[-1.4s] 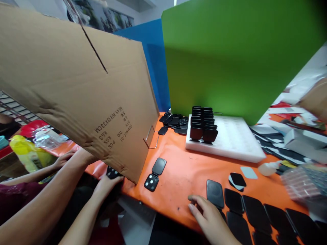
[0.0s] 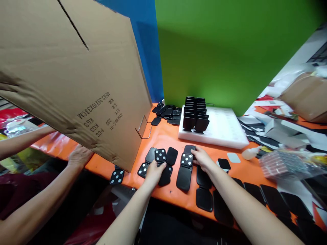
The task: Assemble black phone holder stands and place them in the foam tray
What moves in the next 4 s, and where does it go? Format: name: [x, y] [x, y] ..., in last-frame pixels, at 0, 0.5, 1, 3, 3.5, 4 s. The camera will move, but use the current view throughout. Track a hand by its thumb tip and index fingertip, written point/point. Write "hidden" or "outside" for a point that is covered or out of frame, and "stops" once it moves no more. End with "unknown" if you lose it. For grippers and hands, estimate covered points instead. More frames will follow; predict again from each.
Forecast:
black folding stand with white dots: [161, 162] [160, 164] [149, 185] hidden [172, 188] [172, 188]
left hand: [166, 163]/[165, 160] [163, 164]/[162, 162] [152, 185]/[150, 175] unknown
right hand: [190, 150]/[189, 147] [181, 162]/[176, 158] [173, 164]/[167, 160] [204, 95]/[202, 101] [197, 94]/[199, 98] [193, 98]/[197, 101]

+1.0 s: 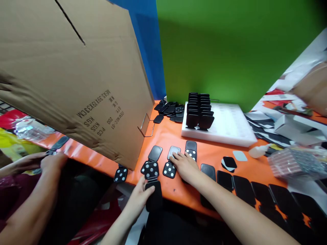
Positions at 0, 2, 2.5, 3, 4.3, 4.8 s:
black folding stand with white dots: [153, 158] [153, 158] [153, 158] [152, 158] [228, 202] [231, 201]
black folding stand with white dots: [152, 184] hidden [175, 187] stops
right hand: [176, 162]/[170, 158] [209, 90]/[206, 97] [201, 89]/[203, 94] [197, 93]/[201, 97] outside outside

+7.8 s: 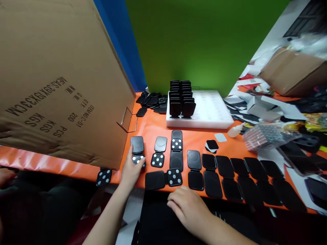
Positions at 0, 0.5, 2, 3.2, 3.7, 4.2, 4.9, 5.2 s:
plain black folding stand: [195, 170] [195, 170] [175, 118] [201, 69] [196, 78] [197, 80] [199, 84] [199, 84]
plain black folding stand: [211, 174] [211, 176] [214, 115] [193, 86] [195, 87] hidden hidden hidden
plain black folding stand: [228, 178] [228, 178] [228, 178] [228, 178] [228, 178] [228, 178] [221, 184] [209, 177]
plain black folding stand: [245, 180] [245, 180] [245, 180] [245, 180] [245, 180] [245, 180] [239, 175] [232, 175]
left hand: [145, 158]/[133, 146] [189, 184]/[187, 165] [177, 116]/[174, 116] [198, 66]/[197, 65] [194, 76]/[196, 72] [206, 88]/[206, 85] [218, 183]/[227, 164] [202, 181]/[206, 172]
right hand: [171, 201]/[170, 206] [198, 156]/[197, 152] [224, 109]/[218, 110] [204, 79]/[201, 79] [199, 80]/[198, 82] [210, 88]/[206, 86] [244, 188]/[252, 177] [248, 185]/[246, 183]

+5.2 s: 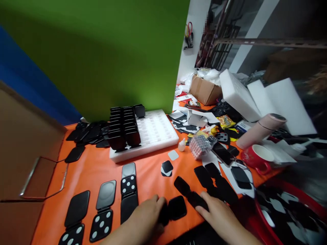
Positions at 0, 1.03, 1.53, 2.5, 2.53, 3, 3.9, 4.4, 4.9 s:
plain black folding stand: [171, 210] [132, 103] [137, 109] [141, 113] [141, 113] [141, 115] stops
plain black folding stand: [190, 193] [142, 111] hidden hidden hidden hidden hidden hidden hidden
left hand: [160, 230]/[164, 212] [129, 96]/[130, 94] [136, 103]/[137, 100] [142, 112]/[143, 112] [142, 112]/[143, 113] [145, 114]/[145, 111] [177, 181]/[178, 177] outside outside
right hand: [200, 205]/[199, 202] [140, 109]/[141, 110] [141, 111]/[144, 112] [152, 110]/[151, 115] [152, 111]/[151, 117] unknown

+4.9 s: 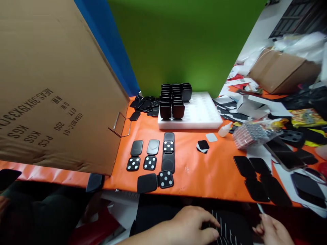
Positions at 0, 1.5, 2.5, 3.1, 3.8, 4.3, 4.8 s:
plain black folding stand: [250, 178] [208, 177] [185, 101] [186, 78] [187, 93] [187, 98] [187, 98]
plain black folding stand: [269, 180] [264, 172] [197, 92] [190, 88] hidden hidden hidden
left hand: [219, 237]/[224, 227] [215, 161]/[216, 165] [187, 86]/[184, 86] [186, 70]/[187, 66] [186, 86]/[189, 84] [177, 107]/[181, 103] [161, 187]/[164, 170]
right hand: [261, 213]/[259, 218] [263, 180]/[276, 176] [202, 86]/[198, 85] [184, 92]/[183, 94] [189, 98]/[186, 98] [195, 118]/[193, 117] [166, 149]/[169, 141]

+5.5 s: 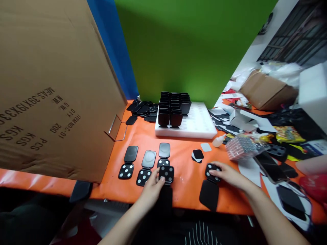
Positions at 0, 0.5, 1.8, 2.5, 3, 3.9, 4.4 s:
black folding stand with white dots: [129, 163] [129, 163] [129, 163] [129, 163] [136, 163] [155, 179] [155, 179]
black folding stand with white dots: [211, 184] [209, 182] [198, 183] stops
black folding stand with white dots: [164, 156] [164, 156] [169, 175] [170, 180] stops
black folding stand with white dots: [147, 168] [147, 168] [147, 168] [164, 181] [219, 186] [215, 187] [215, 187]
black folding stand with white dots: [166, 186] [184, 179] [187, 178] stops
left hand: [164, 175]/[165, 167] [183, 194]/[188, 178] [178, 203]/[177, 181] [161, 183]/[158, 169] [146, 173]/[141, 159] unknown
right hand: [209, 170]/[206, 167] [207, 185]/[207, 172] [202, 176]/[200, 169] [175, 178]/[171, 168] [221, 177]/[223, 170] [224, 180]/[227, 172] [222, 180]/[225, 172]

